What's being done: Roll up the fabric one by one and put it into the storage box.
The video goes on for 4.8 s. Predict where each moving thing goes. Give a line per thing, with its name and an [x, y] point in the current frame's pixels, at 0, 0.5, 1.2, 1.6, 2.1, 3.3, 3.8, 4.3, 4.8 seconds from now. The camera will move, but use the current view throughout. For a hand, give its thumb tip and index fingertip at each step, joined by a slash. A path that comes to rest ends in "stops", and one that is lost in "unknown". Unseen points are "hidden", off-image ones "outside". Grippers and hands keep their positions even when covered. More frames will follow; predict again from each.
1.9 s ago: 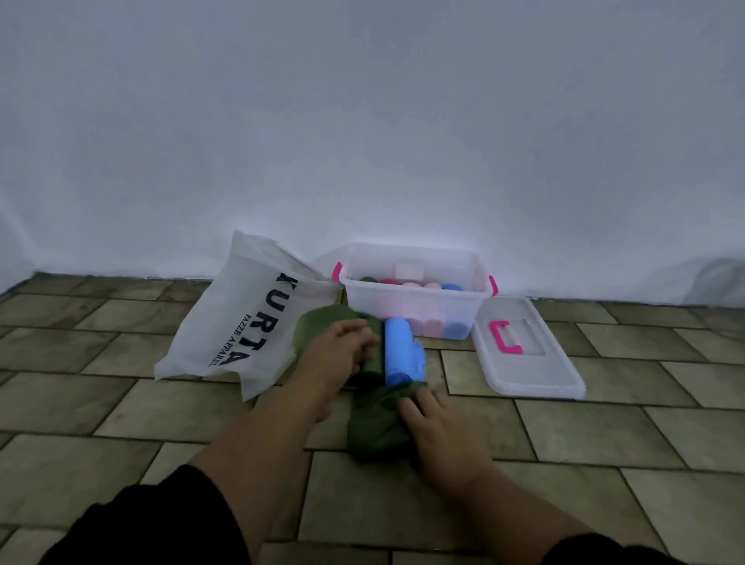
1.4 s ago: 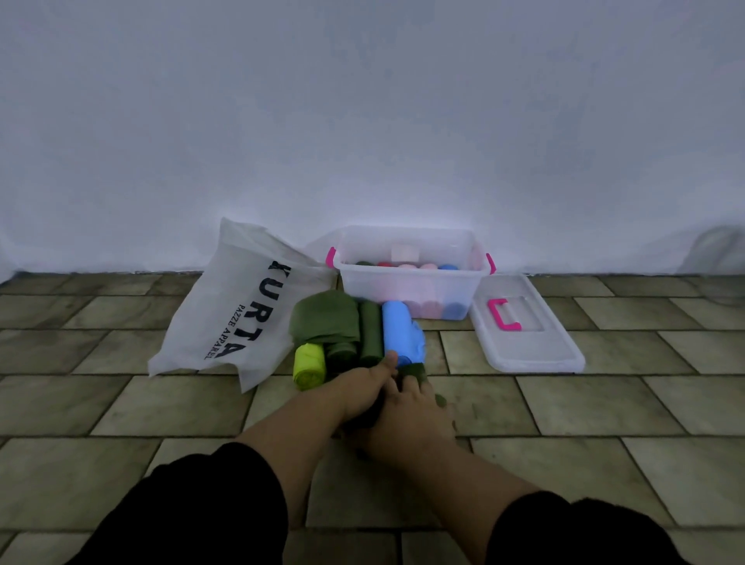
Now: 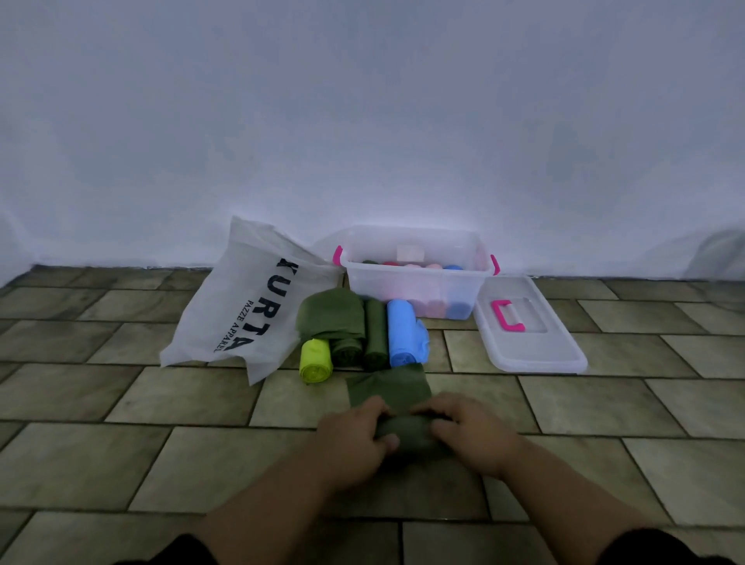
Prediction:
dark green fabric roll: [402, 425] [401, 409] [394, 399] [396, 392] [408, 230] [376, 255] stops
blue fabric roll: [405, 333] [405, 333] [405, 333] [405, 333] [405, 333] [405, 333] [402, 333] [415, 384] [429, 407]
left hand: [396, 435]/[393, 414] [395, 417]/[392, 404] [391, 387]/[358, 367] [394, 369]/[363, 345] [379, 259]/[339, 238] [375, 262]/[334, 240] [392, 292]/[381, 290] [386, 415]/[377, 387] [409, 397]/[382, 354]
right hand: [423, 426]/[408, 407] [414, 430]/[416, 407] [401, 395]/[408, 388] [396, 407]/[411, 400] [408, 232]/[422, 231] [418, 266]/[420, 263] [401, 305]/[417, 290] [435, 398]/[428, 363] [443, 430]/[456, 380]

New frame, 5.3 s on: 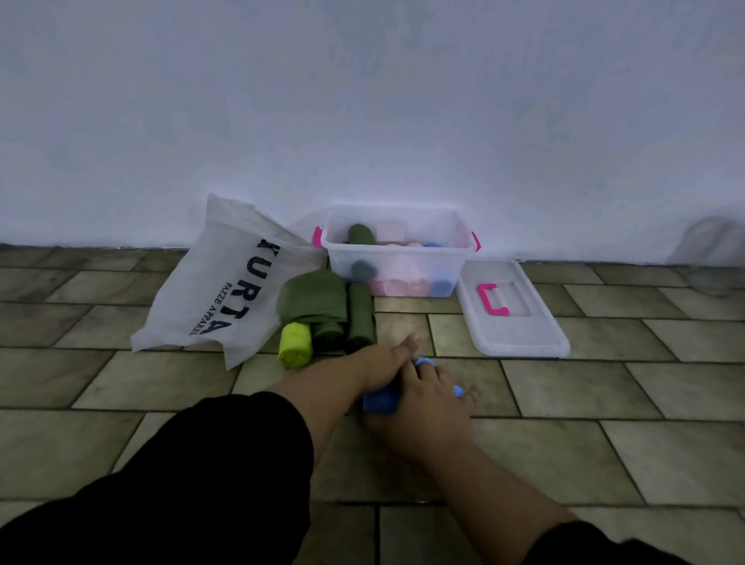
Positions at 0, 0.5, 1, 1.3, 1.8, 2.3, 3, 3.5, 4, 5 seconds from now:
blue fabric roll: [390, 398] [397, 408] [396, 413] [396, 421] [400, 418] [412, 406] [403, 376] [404, 391] [417, 335] [369, 236]
left hand: [418, 335]/[414, 364] [421, 341]/[419, 368] [433, 322]/[434, 330] [431, 347]/[441, 374] [412, 346]/[418, 338] [389, 392]/[387, 390] [390, 356]/[380, 339] [403, 362]/[397, 374] [381, 278]/[382, 285] [363, 239]/[327, 218]
right hand: [364, 409]/[396, 359] [369, 434]/[394, 395] [394, 436]/[399, 398] [398, 440]/[400, 401] [424, 431]/[399, 400] [428, 417]/[424, 389] [415, 392]/[412, 361] [395, 395]/[413, 393] [423, 323]/[410, 326] [368, 248]/[377, 242]

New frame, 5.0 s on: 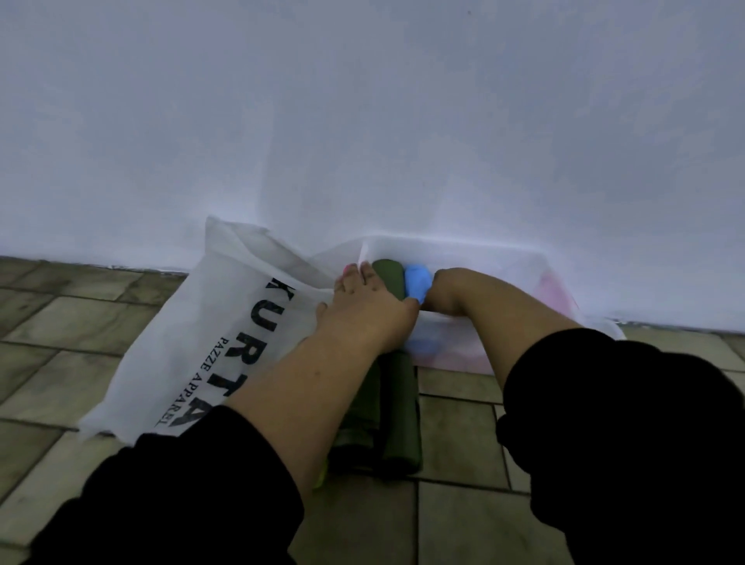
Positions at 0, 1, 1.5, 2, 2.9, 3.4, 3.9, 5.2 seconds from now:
thin dark green fabric roll: [399, 414] [419, 418] outside [458, 560] outside [511, 255] [445, 290] [464, 309]
thick dark green fabric roll: [359, 419] [359, 419] [359, 419] [359, 419] [359, 419] [359, 419] [359, 419] [461, 525]
left hand: [411, 295]/[361, 257] outside/[384, 520] [494, 474]/[495, 482] [479, 488]/[477, 491] [470, 486]/[449, 469] [419, 289]/[356, 252] [415, 296]/[357, 253] [451, 463]/[485, 489]
right hand: [415, 304]/[427, 292] [433, 442]/[438, 397] outside/[451, 496] outside/[456, 493] outside/[450, 534] [511, 251]/[533, 242] [455, 306]/[466, 290] [444, 527]/[477, 486]

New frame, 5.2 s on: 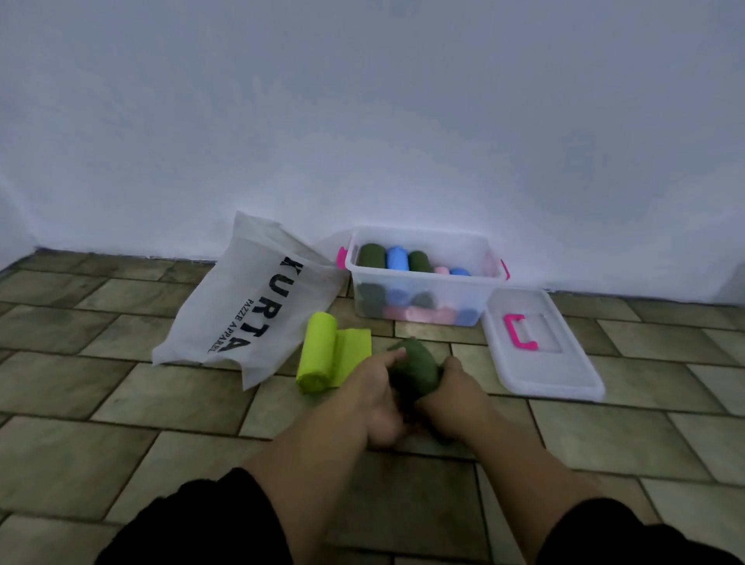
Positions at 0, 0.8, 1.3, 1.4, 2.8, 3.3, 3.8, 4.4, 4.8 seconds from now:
thick dark green fabric roll: [414, 373] [406, 436] [404, 436] [399, 437] [422, 438] [431, 443] [433, 431] [409, 420] [410, 424]
left hand: [411, 351]/[434, 371] [427, 369]/[421, 400] [423, 361]/[430, 385] [423, 363]/[429, 387] [410, 423]/[411, 403] [431, 469]/[413, 424] [420, 452]/[416, 402] [396, 397]/[359, 355] [404, 386]/[384, 373]
right hand: [409, 399]/[432, 378] [377, 446]/[411, 389] [387, 461]/[407, 409] [385, 467]/[404, 413] [420, 460]/[413, 423] [418, 417]/[433, 424] [433, 440]/[419, 410] [415, 421]/[431, 411] [413, 422]/[427, 430]

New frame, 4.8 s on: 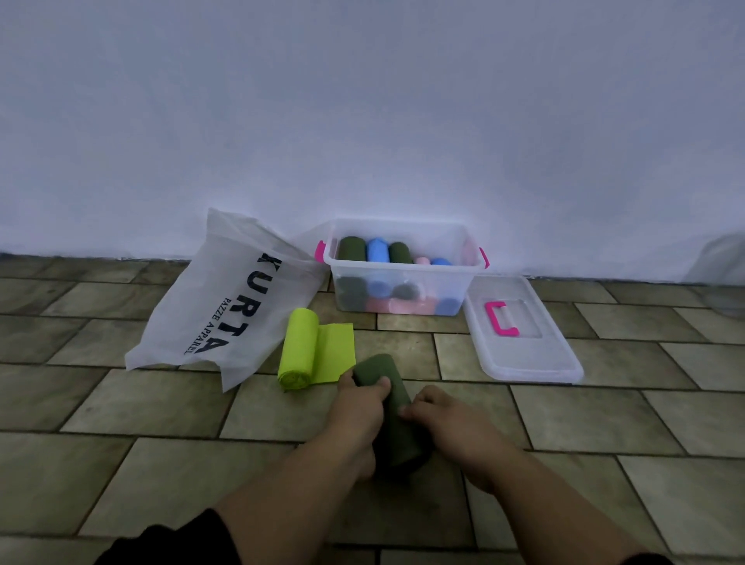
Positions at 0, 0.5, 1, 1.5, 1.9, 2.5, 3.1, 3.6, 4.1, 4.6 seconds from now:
thick dark green fabric roll: [392, 415] [447, 243] [418, 253] stops
lime green fabric roll: [307, 350] [307, 350] [307, 350] [307, 350] [335, 335] [360, 393] [371, 397] [382, 388] [372, 384] [379, 393]
left hand: [386, 377]/[366, 366] [388, 248]/[353, 224] [380, 255]/[348, 232] [326, 286]/[317, 272] [345, 333]/[336, 338] [376, 352]/[363, 352] [371, 365]/[372, 350] [371, 371]/[366, 378] [365, 372]/[333, 364] [380, 361]/[363, 355]
right hand: [395, 412]/[409, 419] [454, 246]/[450, 245] [421, 263]/[431, 267] [396, 252]/[398, 247] [344, 365]/[353, 339] [369, 416]/[369, 358] [387, 409]/[375, 378] [378, 413]/[380, 375] [376, 382]/[395, 394] [378, 401]/[383, 388]

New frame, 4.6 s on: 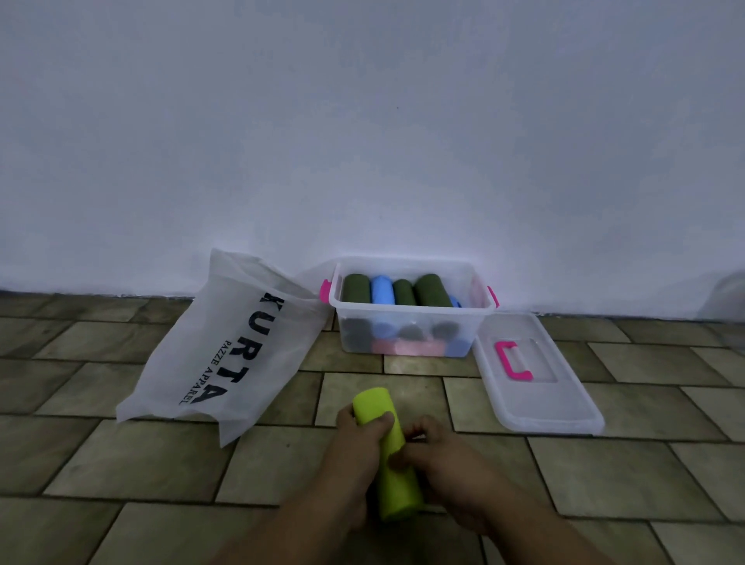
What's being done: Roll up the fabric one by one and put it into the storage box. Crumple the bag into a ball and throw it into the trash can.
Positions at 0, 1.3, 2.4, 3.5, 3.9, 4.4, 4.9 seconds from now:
lime green fabric roll: [389, 452] [450, 280] [456, 292] [456, 292] [456, 292] [456, 292] hidden
white KURTA bag: [223, 346] [223, 346] [272, 441] [430, 438] [416, 514] [539, 514] outside
left hand: [390, 414]/[371, 406] [402, 297]/[377, 281] [284, 544]/[292, 482] [434, 457]/[421, 385] [415, 518]/[396, 441] [593, 531]/[582, 459] outside
right hand: [389, 464]/[393, 446] [418, 302]/[421, 307] [330, 431]/[381, 350] [444, 536]/[427, 499] outside/[424, 448] [557, 540]/[557, 488] outside

